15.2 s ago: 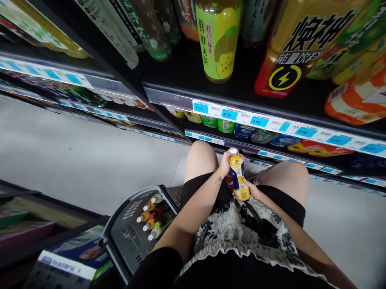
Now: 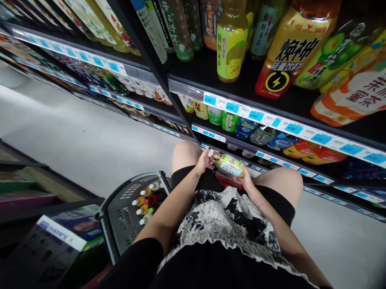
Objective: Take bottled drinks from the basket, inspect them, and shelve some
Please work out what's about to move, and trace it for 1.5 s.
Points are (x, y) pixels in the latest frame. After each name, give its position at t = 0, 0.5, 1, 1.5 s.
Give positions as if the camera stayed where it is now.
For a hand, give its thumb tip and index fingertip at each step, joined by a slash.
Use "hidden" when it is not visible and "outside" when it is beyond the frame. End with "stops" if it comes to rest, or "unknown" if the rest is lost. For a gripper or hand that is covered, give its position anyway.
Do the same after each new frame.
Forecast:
tea bottle with pale blue and green label: (228, 164) (225, 166) (223, 165) (220, 169)
left hand: (209, 146)/(218, 153) (206, 143)/(214, 152) (212, 144)/(212, 146) (212, 150)/(213, 147)
right hand: (241, 164)/(236, 166) (228, 179)/(236, 166) (234, 177)/(226, 174) (229, 181)/(227, 177)

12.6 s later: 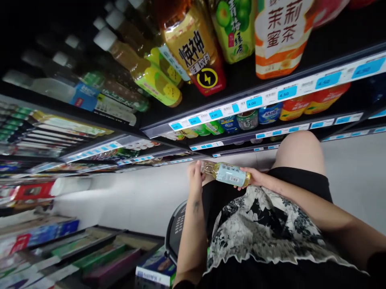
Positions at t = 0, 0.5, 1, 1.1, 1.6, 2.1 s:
tea bottle with pale blue and green label: (227, 173) (225, 170) (233, 159) (233, 158) (233, 154) (233, 153)
left hand: (200, 160)/(207, 165) (207, 166)/(220, 153) (228, 164)/(229, 144) (228, 163)/(229, 144) (228, 160)/(229, 142) (229, 159)/(230, 141)

